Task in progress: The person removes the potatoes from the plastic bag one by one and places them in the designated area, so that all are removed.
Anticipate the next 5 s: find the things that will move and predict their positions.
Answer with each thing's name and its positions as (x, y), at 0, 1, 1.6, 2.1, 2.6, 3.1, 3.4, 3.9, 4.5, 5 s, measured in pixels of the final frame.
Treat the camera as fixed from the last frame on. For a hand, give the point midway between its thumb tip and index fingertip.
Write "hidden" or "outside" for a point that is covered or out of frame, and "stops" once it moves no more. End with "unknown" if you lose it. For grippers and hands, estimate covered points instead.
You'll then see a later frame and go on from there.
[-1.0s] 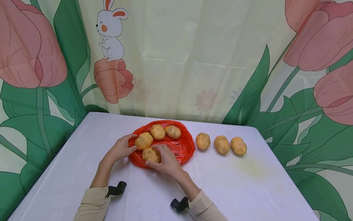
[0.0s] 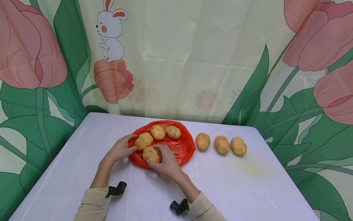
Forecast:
yellow-brown potato: (152, 156) (164, 156) (179, 151) (191, 150) (200, 151) (204, 155) (204, 158) (205, 161) (205, 162) (208, 161)
right hand: (151, 155) (164, 155) (180, 150) (192, 149) (203, 149) (207, 153) (207, 155) (207, 158) (206, 156) (202, 151)

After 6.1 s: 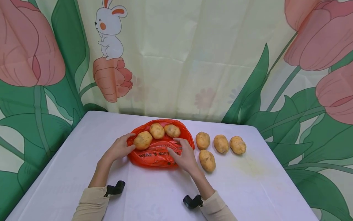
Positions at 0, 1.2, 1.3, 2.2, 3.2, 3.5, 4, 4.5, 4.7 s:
yellow-brown potato: (157, 131) (157, 131) (157, 130) (157, 130) (160, 130) (161, 131) (162, 133) (166, 137) (168, 138)
right hand: (172, 145) (159, 132) (159, 132) (158, 130) (163, 131) (164, 132) (164, 135) (168, 139) (171, 140)

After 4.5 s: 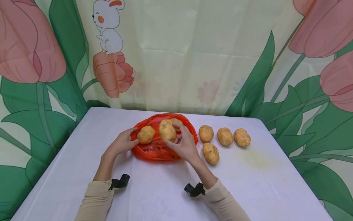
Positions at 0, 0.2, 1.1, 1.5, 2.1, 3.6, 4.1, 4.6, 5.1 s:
yellow-brown potato: (168, 131) (170, 132) (183, 136) (190, 136) (205, 137) (228, 149) (229, 153) stops
right hand: (170, 133) (173, 134) (187, 140) (194, 140) (209, 140) (233, 150) (234, 155) stops

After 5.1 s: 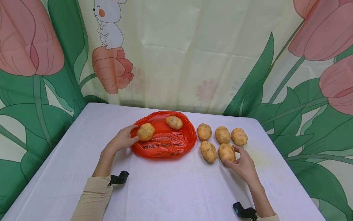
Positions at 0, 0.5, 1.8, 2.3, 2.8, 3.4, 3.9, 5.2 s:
right hand: (231, 154) (224, 147) (179, 137) (170, 135) (161, 135) (151, 133) (147, 132) (150, 132)

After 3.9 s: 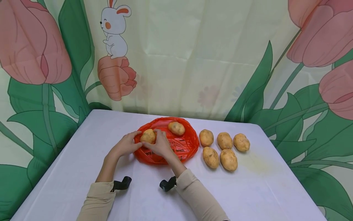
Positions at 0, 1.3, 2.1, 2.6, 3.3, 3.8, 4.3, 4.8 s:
yellow-brown potato: (148, 138) (153, 138) (160, 140) (163, 141) (172, 143) (178, 144) (187, 144) (194, 143)
right hand: (150, 137) (153, 137) (161, 140) (164, 141) (173, 143) (179, 145) (188, 145) (196, 143)

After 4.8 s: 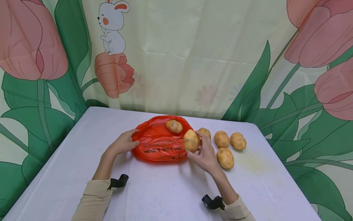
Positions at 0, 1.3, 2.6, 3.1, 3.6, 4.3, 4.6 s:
yellow-brown potato: (191, 141) (211, 139) (237, 144) (243, 150) (242, 157) stops
right hand: (193, 142) (214, 139) (241, 145) (247, 151) (245, 157) (243, 156) (239, 151)

